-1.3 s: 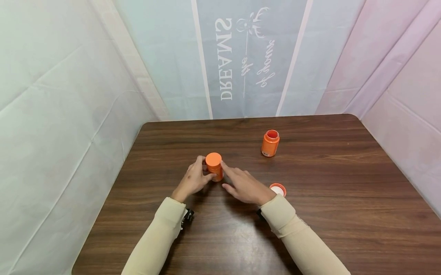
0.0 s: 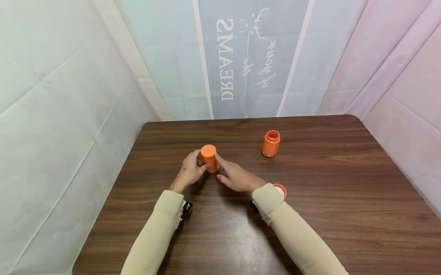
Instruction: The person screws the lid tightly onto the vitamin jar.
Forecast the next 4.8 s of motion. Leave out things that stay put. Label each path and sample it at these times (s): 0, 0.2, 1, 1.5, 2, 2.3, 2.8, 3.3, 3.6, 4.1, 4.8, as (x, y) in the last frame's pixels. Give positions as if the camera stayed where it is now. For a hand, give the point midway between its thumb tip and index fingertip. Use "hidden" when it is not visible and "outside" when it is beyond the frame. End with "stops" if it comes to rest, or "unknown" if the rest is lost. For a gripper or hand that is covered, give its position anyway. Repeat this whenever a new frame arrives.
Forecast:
orange vitamin jar with cap: (209, 158) (209, 157) (207, 154) (206, 151) stops
left hand: (209, 160) (208, 158) (206, 154) (206, 152) (205, 151) (204, 150) (204, 150) (204, 161) (212, 166) (224, 164) (237, 159)
right hand: (218, 165) (218, 163) (216, 159) (215, 157) (214, 156) (213, 155) (213, 156) (215, 160) (217, 164) (227, 172) (240, 184)

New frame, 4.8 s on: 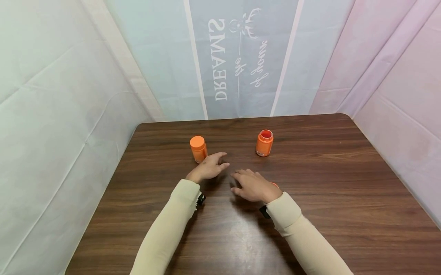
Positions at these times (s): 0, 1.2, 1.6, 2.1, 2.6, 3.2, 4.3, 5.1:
left hand: (231, 159) (248, 155) (255, 153) (260, 147) (263, 145) (266, 144) (268, 140) (268, 141)
right hand: (234, 183) (249, 190) (255, 192) (260, 194) (261, 195) (267, 196) (271, 195) (272, 196)

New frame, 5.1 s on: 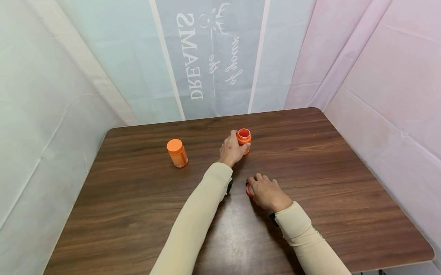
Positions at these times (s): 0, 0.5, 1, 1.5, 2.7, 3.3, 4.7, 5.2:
orange vitamin jar with red interior: (244, 141) (241, 144) (241, 147) (240, 151) (234, 160) (228, 165) (216, 173) (216, 173)
orange lid with white liner: (250, 190) (247, 191) (245, 189) (243, 188) (240, 185) (238, 184) (237, 182) (236, 180)
left hand: (247, 138) (245, 141) (245, 144) (243, 148) (237, 159) (232, 166) (220, 173) (219, 173)
right hand: (254, 193) (251, 193) (250, 192) (250, 190) (244, 187) (241, 185) (240, 183) (238, 180)

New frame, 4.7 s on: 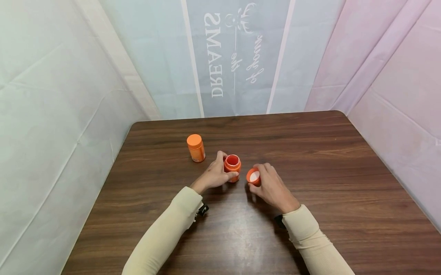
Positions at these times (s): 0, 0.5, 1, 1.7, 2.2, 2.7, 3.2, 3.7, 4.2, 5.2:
orange lid with white liner: (254, 176) (253, 173) (254, 168) (255, 168) (252, 173) (252, 168) (248, 161) (246, 158) (242, 161) (240, 160)
right hand: (256, 178) (255, 175) (257, 170) (257, 168) (255, 173) (256, 170) (250, 161) (246, 158) (242, 160) (240, 160)

